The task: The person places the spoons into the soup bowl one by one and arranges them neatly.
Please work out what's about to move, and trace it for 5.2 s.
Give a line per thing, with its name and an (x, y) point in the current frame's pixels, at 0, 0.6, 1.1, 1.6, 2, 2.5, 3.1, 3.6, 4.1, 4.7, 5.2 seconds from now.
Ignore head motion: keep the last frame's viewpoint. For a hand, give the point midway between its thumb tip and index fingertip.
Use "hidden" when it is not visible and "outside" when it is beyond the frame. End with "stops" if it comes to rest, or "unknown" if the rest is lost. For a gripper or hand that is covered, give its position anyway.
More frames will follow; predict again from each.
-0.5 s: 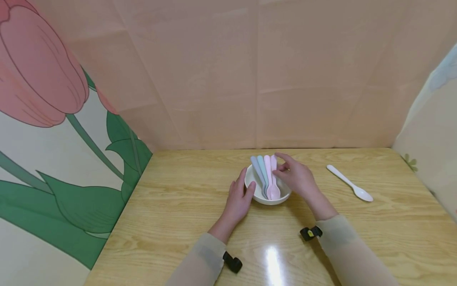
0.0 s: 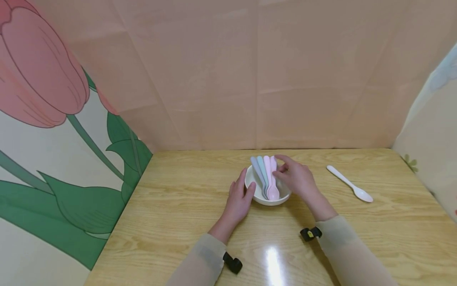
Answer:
right hand: (283, 164) (286, 164) (292, 158) (307, 152) (318, 152) (330, 150) (342, 150) (349, 151) (354, 155) (355, 162) (356, 167)

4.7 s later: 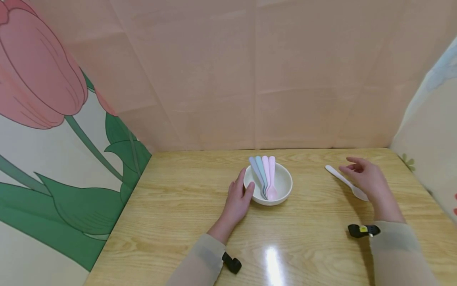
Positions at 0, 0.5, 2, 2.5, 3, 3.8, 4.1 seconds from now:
right hand: (353, 162) (354, 166) (351, 173) stops

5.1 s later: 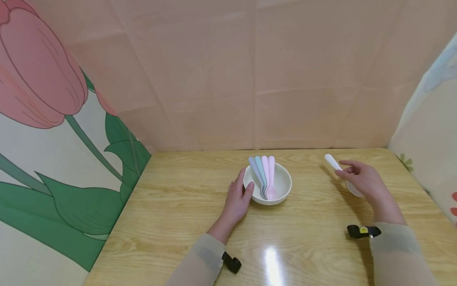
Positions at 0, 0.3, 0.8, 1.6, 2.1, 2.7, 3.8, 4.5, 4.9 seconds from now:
white plastic spoon: (344, 176) (343, 173) (341, 169) (333, 166) (322, 166) (315, 168) (294, 163) (282, 169) (280, 172)
right hand: (347, 166) (345, 163) (344, 158) (339, 152) (330, 152) (327, 150) (306, 146) (292, 153) (291, 154)

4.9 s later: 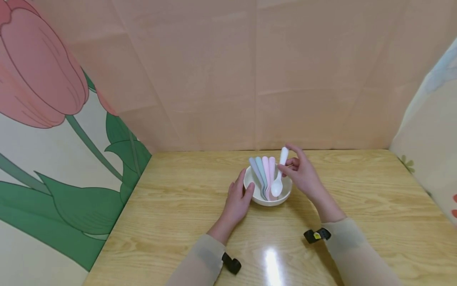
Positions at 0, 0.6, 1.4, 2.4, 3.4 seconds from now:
white plastic spoon: (281, 172) (279, 175) (278, 179) (276, 181) (274, 182)
right hand: (291, 155) (290, 158) (288, 162) (287, 164) (285, 169)

